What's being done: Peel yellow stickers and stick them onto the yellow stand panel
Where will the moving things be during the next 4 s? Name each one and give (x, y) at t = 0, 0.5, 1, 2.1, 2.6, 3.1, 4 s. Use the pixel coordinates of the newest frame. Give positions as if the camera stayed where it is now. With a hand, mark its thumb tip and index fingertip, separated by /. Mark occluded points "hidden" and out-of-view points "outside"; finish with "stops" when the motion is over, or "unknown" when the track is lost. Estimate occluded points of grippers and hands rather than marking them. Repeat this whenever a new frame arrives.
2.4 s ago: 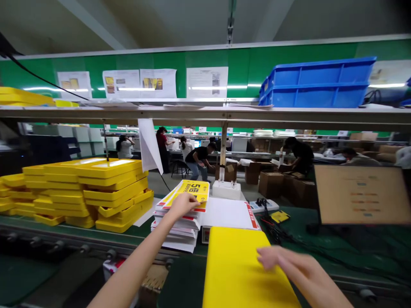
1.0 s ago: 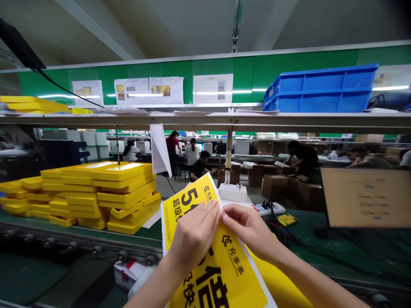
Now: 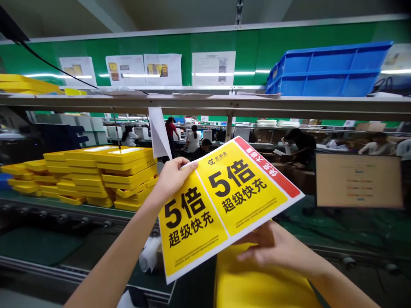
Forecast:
sticker backing sheet with red strip: (222, 201) (271, 174) (296, 188) (234, 194) stops
yellow printed sticker: (187, 218) (225, 176) (239, 200) (158, 171) (294, 180) (269, 252) (267, 250)
yellow printed sticker: (239, 186) (278, 171) (284, 184) (240, 196) (244, 197) (244, 197) hidden
left hand: (198, 164)/(194, 170) (249, 219)/(247, 201) (237, 210)/(246, 210) (179, 193)/(181, 183) (266, 233)/(242, 195) (238, 256)/(234, 264) (235, 255)/(232, 263)
right hand: (261, 259)/(235, 225) (263, 209)/(255, 193) (252, 216)/(243, 211) (246, 191)/(247, 200) (309, 207)/(295, 191) (292, 257)/(274, 251) (289, 257)/(272, 248)

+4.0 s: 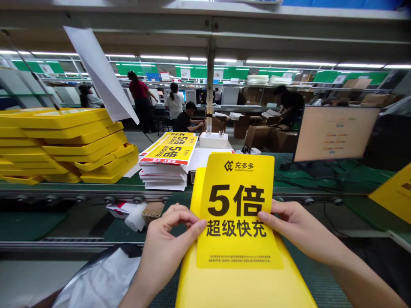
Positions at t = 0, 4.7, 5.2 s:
yellow stand panel: (241, 274) (229, 221) (207, 209)
left hand: (202, 221)/(197, 230) (199, 158)/(198, 163) (223, 160)/(224, 163)

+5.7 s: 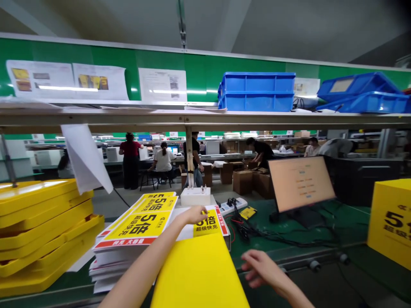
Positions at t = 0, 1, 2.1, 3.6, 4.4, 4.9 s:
sticker backing sheet with red strip: (200, 222) (195, 218) (194, 221) (198, 218) (192, 228) (173, 247)
yellow printed sticker: (207, 224) hidden (211, 215) (176, 183) (106, 149) (244, 161)
left hand: (208, 215)/(209, 215) (219, 219)/(216, 219) (219, 222)/(216, 221) (155, 164)/(155, 166) (102, 119)/(104, 121) outside/(275, 274)
right hand: (243, 256)/(243, 262) (220, 216)/(220, 217) (221, 219)/(221, 220) (226, 221)/(225, 222) (216, 211)/(217, 212) (260, 213)/(246, 183)

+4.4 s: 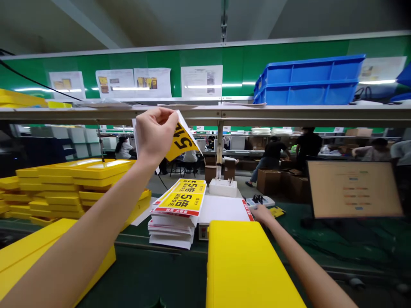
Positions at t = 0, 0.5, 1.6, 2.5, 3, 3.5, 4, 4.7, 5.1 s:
yellow printed sticker: (173, 137) (304, 152) (268, 271) (263, 278) stops
left hand: (178, 114)/(179, 115) (342, 286)/(326, 244) (233, 268)/(225, 269) (232, 272)/(225, 278) (231, 272)/(225, 277) (232, 271)/(224, 277) (232, 271)/(225, 277) (230, 274)/(223, 281) (227, 277)/(221, 281)
right hand: (246, 200)/(247, 202) (315, 196)/(299, 172) (302, 294)/(290, 287) (296, 306)/outside (295, 302)/outside (295, 300)/(292, 306) (295, 298)/(293, 307) (314, 259)/(305, 231) (253, 230)/(241, 212)

